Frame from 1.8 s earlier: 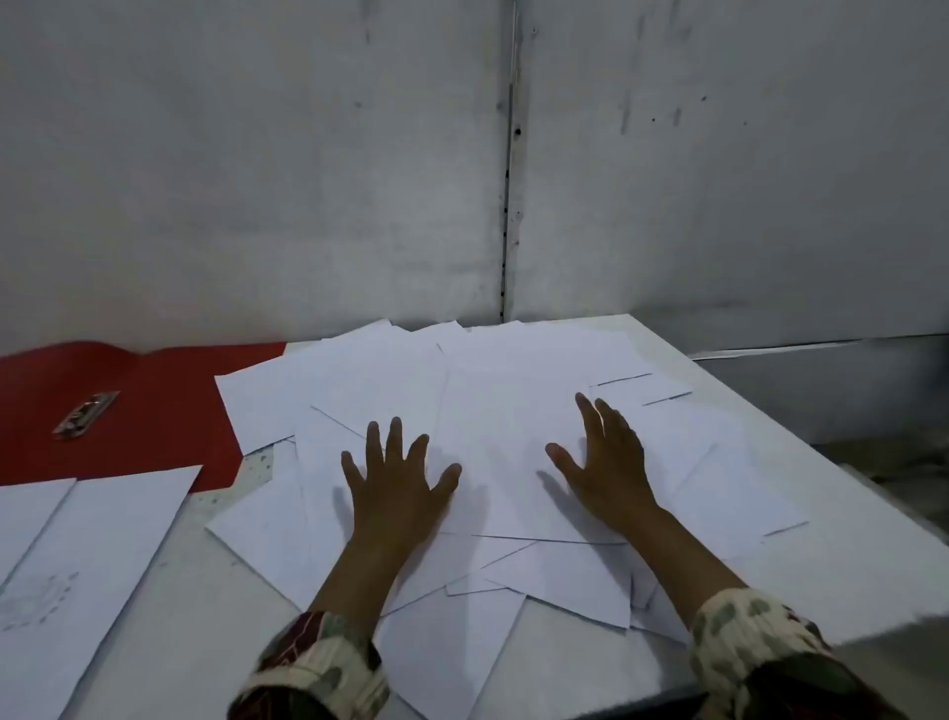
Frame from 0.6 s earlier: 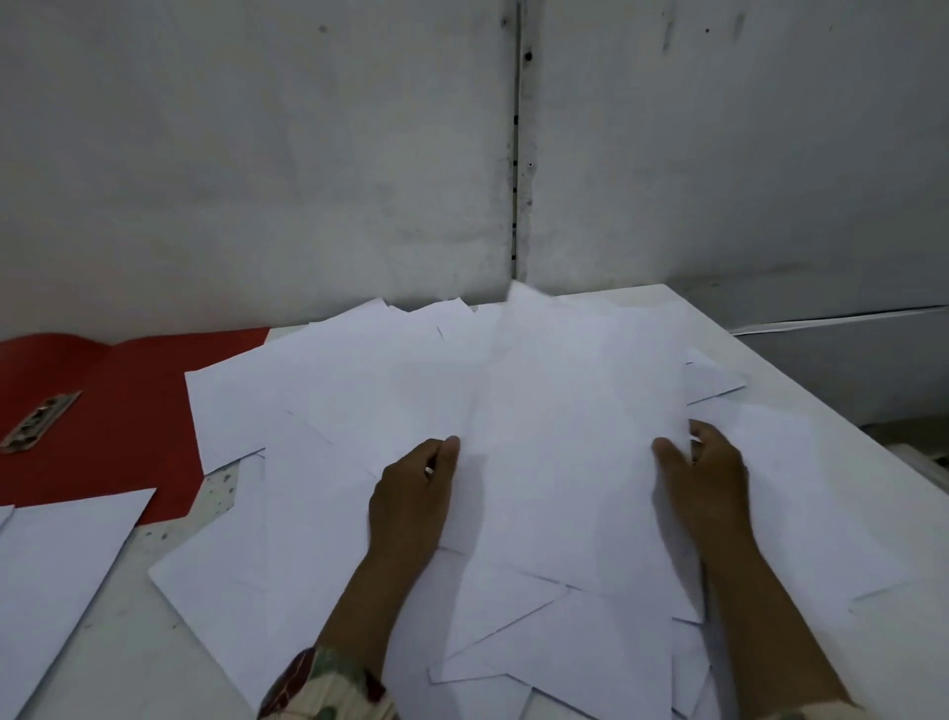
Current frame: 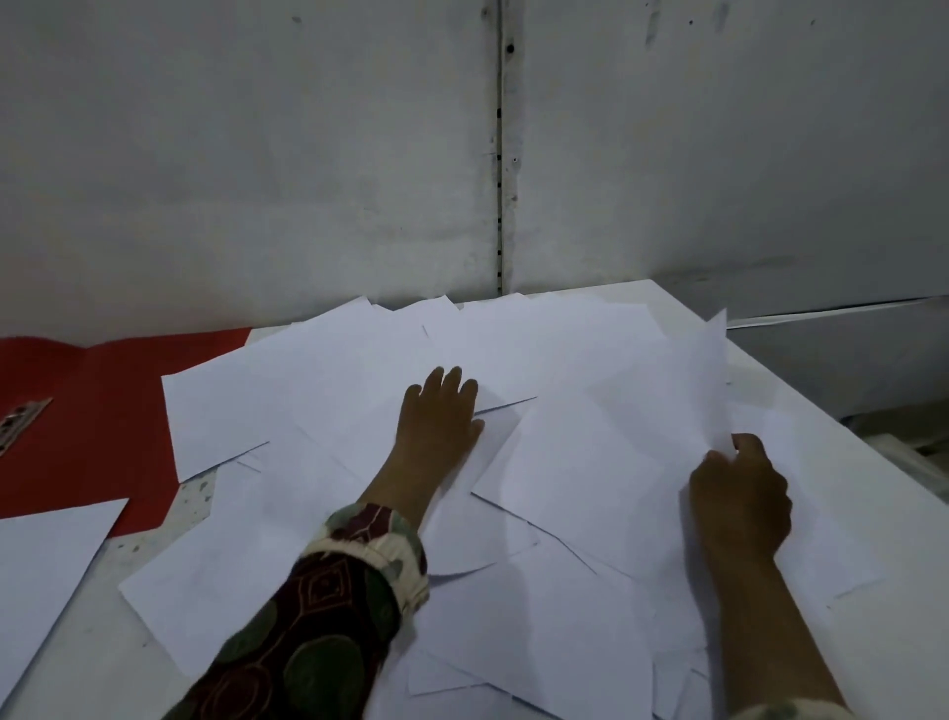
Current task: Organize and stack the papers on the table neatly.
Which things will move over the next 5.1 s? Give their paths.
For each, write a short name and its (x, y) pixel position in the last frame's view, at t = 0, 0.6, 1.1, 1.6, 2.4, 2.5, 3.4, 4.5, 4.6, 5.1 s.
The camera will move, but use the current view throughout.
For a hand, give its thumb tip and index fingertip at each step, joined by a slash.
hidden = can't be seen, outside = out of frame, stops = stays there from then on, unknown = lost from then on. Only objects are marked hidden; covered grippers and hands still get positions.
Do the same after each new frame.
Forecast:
stack of white paper: (611, 468) (650, 456) (630, 474) (577, 452) (574, 450) (563, 460) (539, 479) (651, 430) (654, 432) (573, 479)
white paper sheet: (512, 356) (500, 339) (545, 407) (569, 439) hidden hidden hidden hidden hidden hidden
white paper sheet: (371, 408) (371, 408) (371, 408) (371, 408) (378, 387) (387, 406) (528, 467) hidden hidden hidden
white paper sheet: hidden hidden (353, 538) (353, 538) (353, 538) (353, 538) (353, 538) (380, 460) (376, 451) (417, 433)
left hand: (478, 408)/(466, 372) (429, 406)/(428, 414) (568, 516)/(577, 509) (560, 479)/(550, 488) (409, 450)/(422, 434) (443, 424)/(449, 413) (651, 524)/(638, 513) (427, 588)/(425, 568) (412, 562)/(409, 555) (428, 490)/(441, 480)
right hand: (729, 457)/(730, 444) (763, 461)/(780, 442) (692, 416)/(661, 444) (651, 451)/(660, 424) (656, 454)/(655, 433) (642, 456)/(643, 432) (617, 429)/(641, 408) (721, 457)/(744, 430) (725, 457)/(749, 429) (648, 455)/(637, 438)

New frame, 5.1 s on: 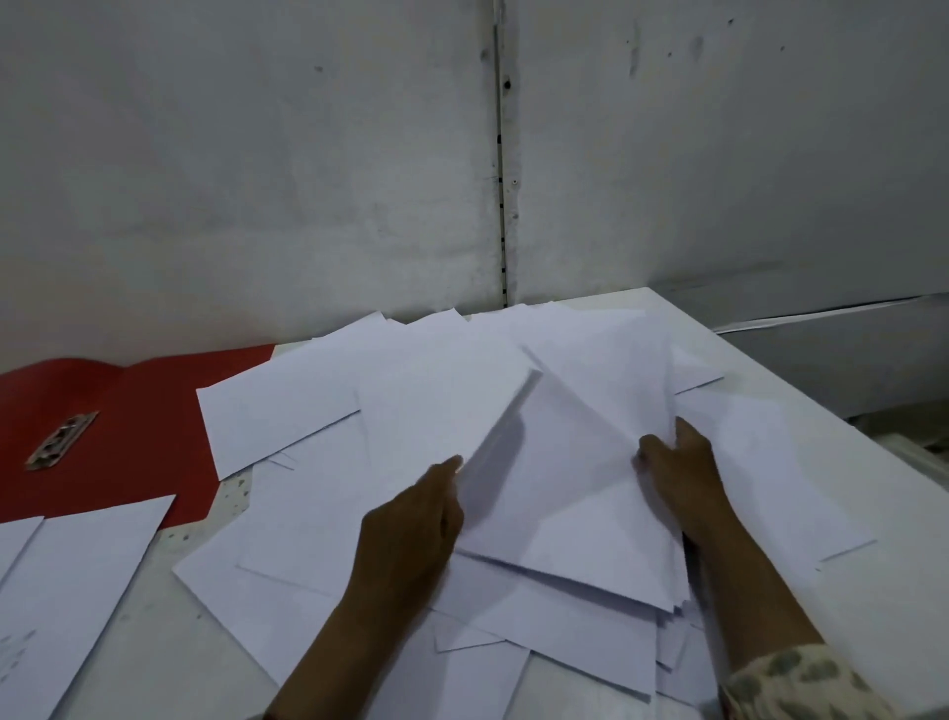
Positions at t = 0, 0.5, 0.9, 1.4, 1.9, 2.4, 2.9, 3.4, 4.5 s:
stack of white paper: (578, 468) (580, 519) (544, 483) (476, 516) (370, 524) (364, 529) (367, 528) (361, 569) (382, 540)
white paper sheet: (437, 416) (545, 458) (543, 476) hidden hidden hidden hidden hidden hidden
white paper sheet: hidden hidden hidden (647, 440) (647, 440) (582, 439) (592, 437) (388, 494) hidden
left hand: (447, 470)/(457, 467) (516, 555)/(534, 529) (442, 472)/(425, 443) (411, 480)/(382, 445) (310, 500)/(282, 473) (305, 508)/(274, 476) (297, 508)/(269, 478) (291, 489)/(293, 469) (287, 501)/(278, 474)
right hand: (646, 442)/(636, 427) (622, 400)/(601, 413) (603, 460)/(602, 455) (513, 452)/(538, 456) (539, 495)/(531, 498) (582, 562)/(571, 511) (609, 551)/(585, 513) (342, 491)/(359, 503) (483, 415)/(512, 386)

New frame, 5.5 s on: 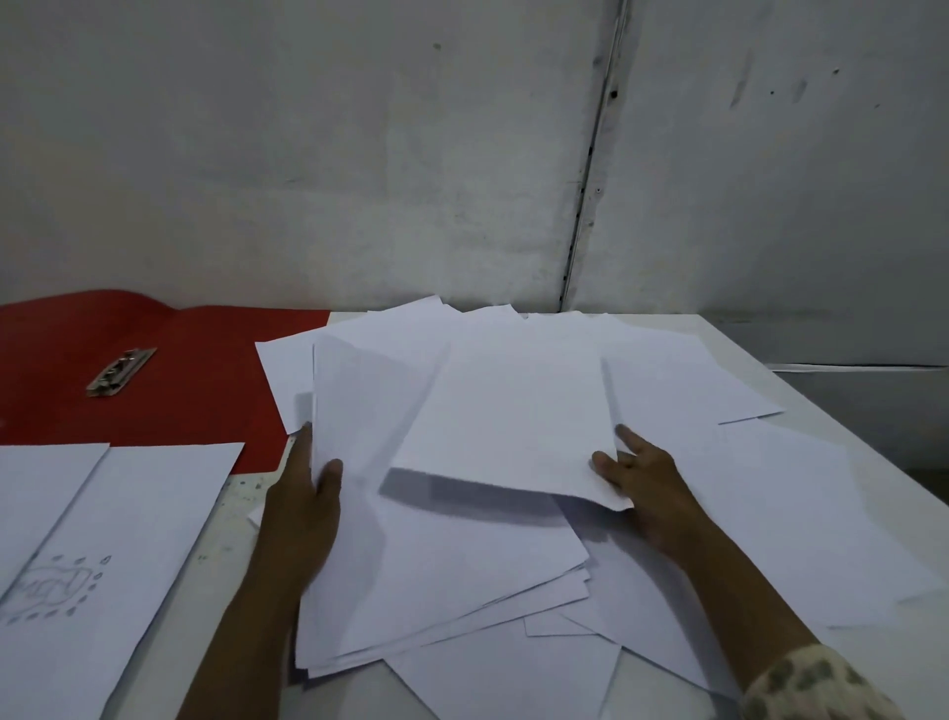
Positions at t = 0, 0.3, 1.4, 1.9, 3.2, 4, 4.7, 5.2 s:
stack of white paper: (430, 520) (441, 500) (458, 496) (412, 498) (478, 530) (449, 516) (470, 530) (451, 519)
white paper sheet: (512, 416) (456, 463) hidden hidden hidden hidden hidden hidden
white paper sheet: hidden (635, 427) (636, 481) (675, 417) hidden hidden hidden hidden
white paper sheet: (690, 379) (690, 379) (690, 379) hidden (660, 379) (651, 407) (485, 499) hidden
left hand: (337, 454)/(317, 418) (368, 454)/(341, 417) (387, 482)/(355, 420) (331, 475)/(314, 415) (409, 488)/(385, 432) (369, 482)/(335, 429) (390, 460)/(357, 423) (368, 477)/(341, 424)
right hand: (591, 457)/(606, 427) (551, 459)/(552, 423) (699, 498)/(696, 463) (740, 480)/(755, 458) (623, 405)/(648, 401) (681, 468)/(685, 450) (583, 489)/(579, 444) (592, 414)/(630, 397)

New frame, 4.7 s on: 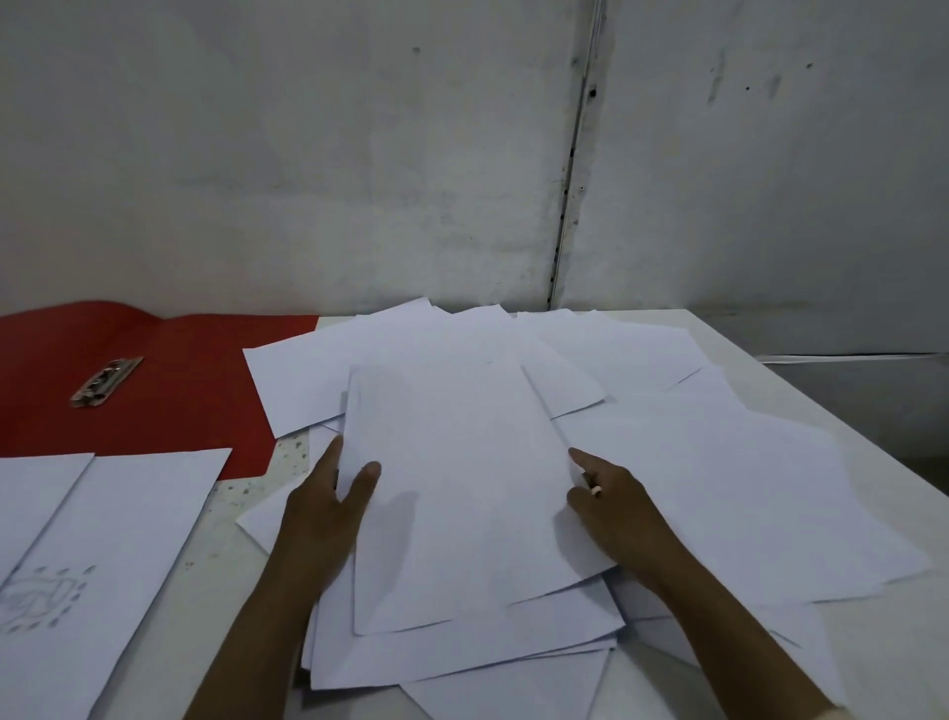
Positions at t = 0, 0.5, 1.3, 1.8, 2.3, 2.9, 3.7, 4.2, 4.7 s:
stack of white paper: (460, 527) (441, 517) (441, 507) (445, 521) (441, 518) (479, 490) (535, 457) (535, 468) (510, 480)
white paper sheet: (534, 364) (534, 364) (621, 345) (529, 413) (439, 496) hidden hidden hidden hidden
white paper sheet: (326, 368) (326, 368) (326, 368) (326, 368) (326, 368) (326, 368) (368, 345) (376, 407) (510, 440)
left hand: (377, 458)/(344, 423) (356, 477)/(328, 425) (349, 475)/(322, 427) (351, 466)/(326, 426) (380, 480)/(349, 438) (388, 456)/(357, 396) (353, 425)/(343, 412) (429, 424)/(447, 391) (632, 555)/(620, 508)
right hand: (572, 483)/(568, 438) (581, 409)/(618, 390) (681, 421)/(673, 410) (612, 475)/(620, 435) (567, 512)/(566, 535) (535, 454)/(534, 446) (592, 449)/(596, 430) (592, 448)/(625, 400) (600, 412)/(595, 409)

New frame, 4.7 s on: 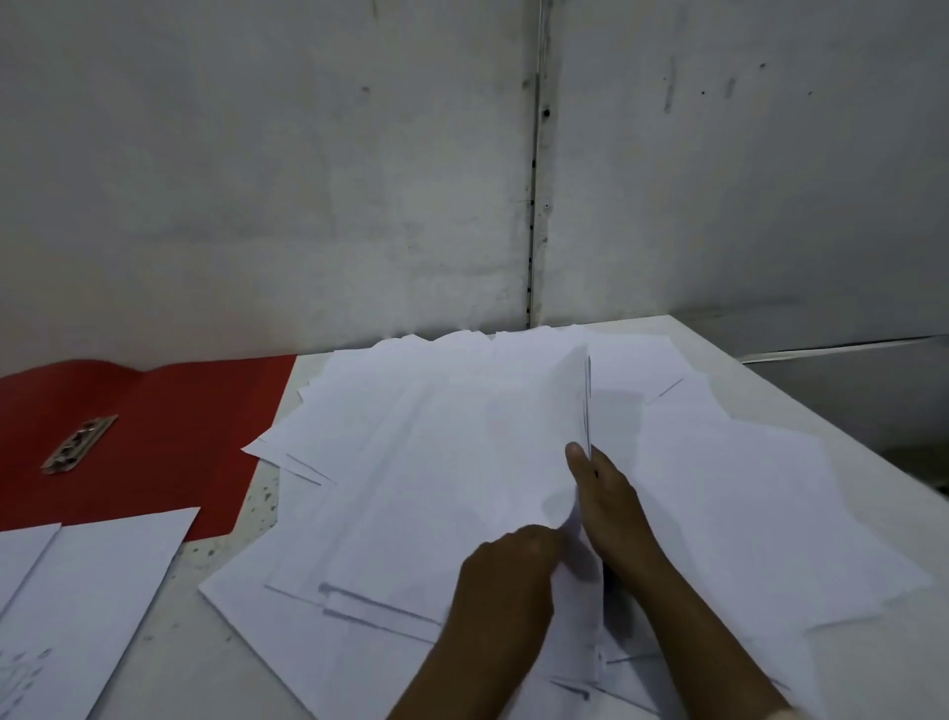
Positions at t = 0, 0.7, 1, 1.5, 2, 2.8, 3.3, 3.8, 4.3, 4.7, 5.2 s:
stack of white paper: (482, 520) (551, 528) (573, 538) (585, 536) (574, 539) (548, 557) (563, 530) (568, 541) (558, 540) (572, 544) (533, 529)
white paper sheet: (334, 505) (388, 489) (394, 500) (311, 466) (393, 467) (516, 545) hidden hidden hidden hidden hidden
white paper sheet: (334, 416) (334, 416) (334, 416) (334, 416) (334, 416) (334, 416) (372, 439) (371, 410) (367, 449) (402, 541) (551, 558)
left hand: (607, 596)/(591, 545) (390, 521)/(331, 493) (351, 516)/(316, 492) (153, 501)/(163, 515) (255, 504)/(261, 500) (425, 522)/(414, 490) (420, 498)/(393, 474) (351, 494)/(370, 462) (382, 495)/(380, 475) (483, 551)/(495, 537) (646, 647)/(663, 564)
right hand: (567, 442)/(567, 436) (641, 501)/(631, 462) (664, 515)/(659, 479) (674, 511)/(659, 477) (647, 512)/(640, 480) (605, 463)/(631, 454) (660, 517)/(648, 481) (660, 516)/(648, 486) (651, 510)/(641, 486) (632, 498)/(622, 474) (603, 503)/(606, 485)

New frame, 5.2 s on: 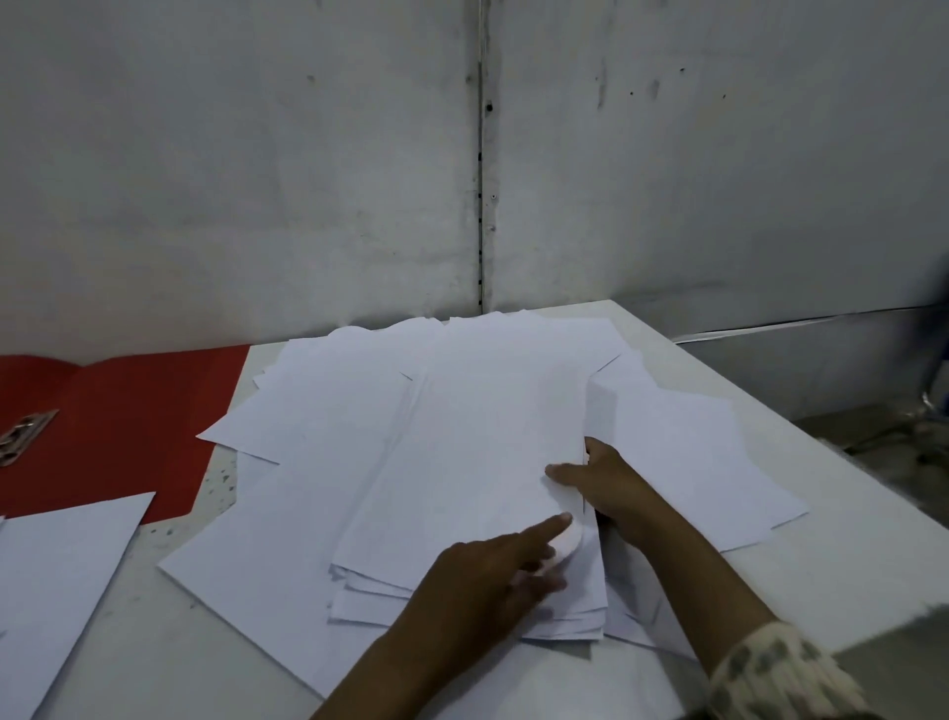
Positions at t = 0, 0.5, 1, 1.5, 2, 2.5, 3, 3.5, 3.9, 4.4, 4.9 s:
stack of white paper: (482, 490) (466, 507) (430, 528) (421, 527) (397, 530) (387, 527) (382, 536) (349, 549) (342, 552) (326, 558) (338, 579)
white paper sheet: hidden (638, 454) (638, 454) (614, 472) (600, 476) (592, 485) (588, 497) (579, 503) (577, 485) (565, 450) (347, 588)
left hand: (571, 569)/(585, 499) (373, 444)/(345, 442) (362, 488)/(328, 460) (353, 491)/(320, 458) (325, 494)/(290, 461) (311, 494)/(280, 457) (306, 502)/(277, 463) (272, 521)/(245, 487) (257, 524)/(233, 492) (249, 516)/(236, 491) (298, 490)/(253, 481)
right hand: (542, 461)/(547, 447) (541, 469)/(534, 454) (537, 446)/(557, 429) (627, 458)/(707, 439) (629, 473)/(695, 448) (632, 495)/(710, 455) (617, 517)/(753, 466) (614, 507)/(730, 440) (604, 511)/(613, 458) (628, 482)/(646, 433) (467, 489)/(503, 416)

